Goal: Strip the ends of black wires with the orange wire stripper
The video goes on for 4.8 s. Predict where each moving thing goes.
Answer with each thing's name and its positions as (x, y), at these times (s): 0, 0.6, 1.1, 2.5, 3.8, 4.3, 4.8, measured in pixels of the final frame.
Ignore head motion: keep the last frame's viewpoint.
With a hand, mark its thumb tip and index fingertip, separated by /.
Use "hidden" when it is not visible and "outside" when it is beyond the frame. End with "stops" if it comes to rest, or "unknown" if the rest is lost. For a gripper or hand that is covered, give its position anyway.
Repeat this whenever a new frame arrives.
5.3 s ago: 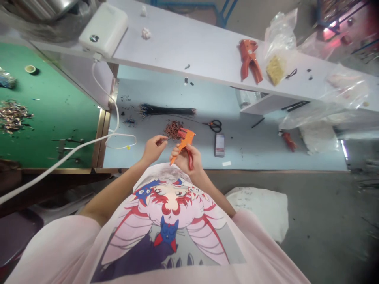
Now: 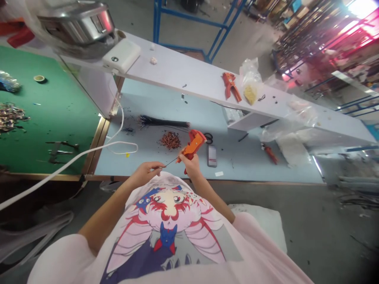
orange wire stripper: (192, 147) (183, 148) (176, 158) (175, 161) (179, 153) (173, 165) (176, 158)
short black wire: (168, 164) (166, 165) (158, 152) (157, 152) (157, 154) (153, 154) (155, 158)
left hand: (161, 169)/(164, 168) (169, 166)/(169, 169) (156, 155)/(159, 153) (157, 153)/(158, 153) (155, 157)/(157, 155) (151, 158)/(153, 156) (154, 160)/(156, 159)
right hand: (179, 155)/(181, 155) (172, 159)/(172, 158) (175, 173)/(170, 168) (170, 173)/(172, 176) (171, 166)/(170, 161) (171, 172)/(172, 170) (171, 162)/(172, 163)

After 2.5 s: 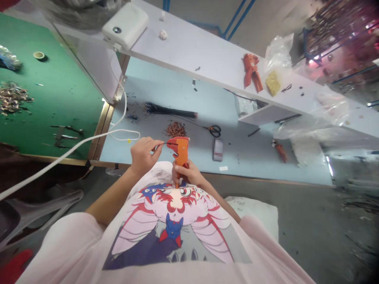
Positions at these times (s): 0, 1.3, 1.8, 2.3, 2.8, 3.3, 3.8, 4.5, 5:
orange wire stripper: (181, 155) (185, 147) (178, 157) (181, 150) (178, 150) (181, 154) (181, 155) (180, 153) (193, 142)
left hand: (162, 146)/(164, 145) (160, 150)/(162, 148) (156, 150)/(158, 149) (158, 153)/(161, 151) (154, 147)/(156, 146) (159, 146)/(161, 145) (160, 149)/(162, 148) (160, 148)/(161, 148) (161, 152)/(161, 151)
right hand: (175, 167)/(176, 170) (177, 160)/(175, 154) (175, 163)/(176, 162) (175, 154)/(176, 154) (174, 158)/(175, 157) (182, 172)/(173, 166) (179, 173)/(174, 170) (176, 165)/(179, 171) (179, 160)/(180, 151)

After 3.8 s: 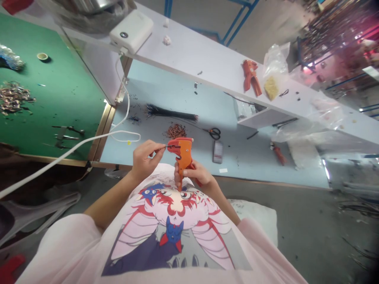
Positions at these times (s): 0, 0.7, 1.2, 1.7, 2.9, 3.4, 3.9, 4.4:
orange wire stripper: (184, 156) (183, 154) (196, 143) (194, 143) (183, 149) (181, 153) stops
short black wire: (165, 147) (163, 147) (167, 150) (171, 155) (164, 141) (169, 150) stops
left hand: (164, 150)/(165, 149) (163, 149)/(164, 149) (164, 153)/(164, 152) (167, 159)/(171, 157) (163, 144)/(162, 142) (170, 154)/(172, 154) (171, 154)/(175, 154) (172, 155)/(176, 155)
right hand: (182, 173)/(177, 170) (180, 166)/(181, 171) (182, 161)/(183, 152) (177, 155)/(179, 153) (182, 161)/(174, 159) (185, 166)/(176, 164) (185, 164)/(177, 164) (183, 162)/(179, 166)

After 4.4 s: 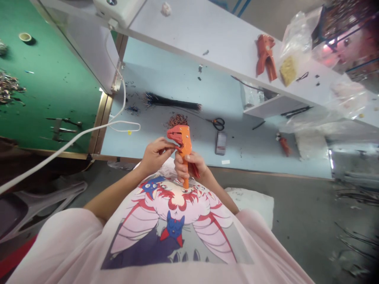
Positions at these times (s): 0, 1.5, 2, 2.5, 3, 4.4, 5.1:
orange wire stripper: (185, 148) (191, 143) (192, 143) (193, 147) (186, 146) (187, 149) (189, 146)
short black wire: (172, 145) hidden hidden hidden (158, 138) (166, 139) (163, 138)
left hand: (173, 149)/(178, 149) (162, 154)/(161, 156) (165, 141)/(164, 139) (166, 141)/(166, 141) (158, 140)/(159, 138) (162, 143)/(167, 140) (160, 141)/(162, 140)
right hand: (185, 157)/(181, 161) (189, 144)/(188, 146) (188, 146)/(188, 146) (190, 147)/(190, 148) (184, 158)/(180, 155) (182, 165)/(178, 165) (182, 161)/(186, 166)

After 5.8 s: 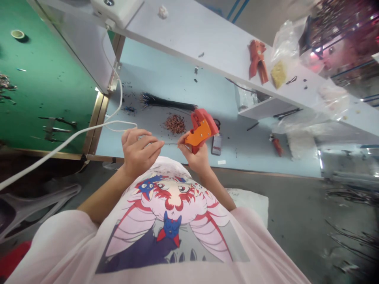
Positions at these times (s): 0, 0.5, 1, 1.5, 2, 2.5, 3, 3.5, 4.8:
orange wire stripper: (200, 133) (211, 120) (185, 142) (183, 144) (182, 144) (181, 145) (180, 143) (197, 136) (165, 147)
short black wire: (168, 144) (150, 138) (160, 134) (158, 135) (158, 135) (158, 136) (158, 137) (159, 140) (151, 138)
left hand: (161, 146)/(164, 146) (146, 141)/(147, 140) (158, 137)/(159, 136) (155, 137)/(158, 136) (154, 139)/(158, 136) (156, 139)/(158, 137) (157, 139)/(158, 138) (157, 142)/(158, 141) (149, 141)/(149, 144)
right hand: (179, 145)/(182, 141) (194, 132)/(199, 128) (182, 162)/(175, 156) (180, 166)/(173, 160) (178, 164)/(174, 161) (174, 161)/(177, 165) (175, 158)/(180, 163) (180, 151)/(182, 144) (166, 153)/(169, 150)

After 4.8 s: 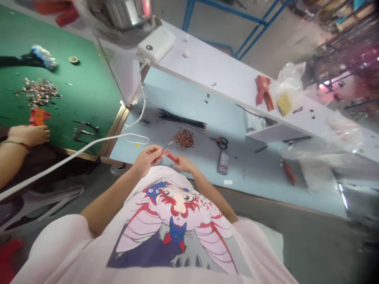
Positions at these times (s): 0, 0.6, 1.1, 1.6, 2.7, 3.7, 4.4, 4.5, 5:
orange wire stripper: (174, 159) (182, 160) (179, 156) (180, 159) (178, 163) (179, 157) (184, 159) (184, 157) (188, 155)
short black wire: (165, 148) hidden hidden hidden hidden (166, 139) (167, 144) (167, 144) (168, 148)
left hand: (164, 151)/(162, 153) (171, 158)/(170, 160) (179, 160)/(173, 164) (180, 159)/(173, 161) (161, 160)/(162, 163) (163, 147)/(163, 147) (166, 148)/(167, 149) (167, 148)/(168, 148) (168, 150)/(170, 149)
right hand: (174, 164)/(177, 162) (182, 167)/(182, 166) (184, 164)/(181, 157) (180, 162)/(176, 156) (182, 160)/(178, 158) (182, 164)/(184, 156) (186, 161)/(180, 160) (187, 159)/(180, 159) (192, 157)/(182, 156)

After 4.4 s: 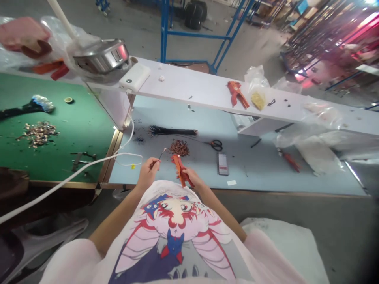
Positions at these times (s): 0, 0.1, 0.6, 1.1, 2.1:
short black wire: (159, 158) (159, 158) (160, 161) (168, 168) (172, 167)
left hand: (159, 162)/(161, 162) (160, 162)/(161, 161) (160, 164)/(162, 163) (170, 169)/(171, 172) (169, 171)/(175, 170)

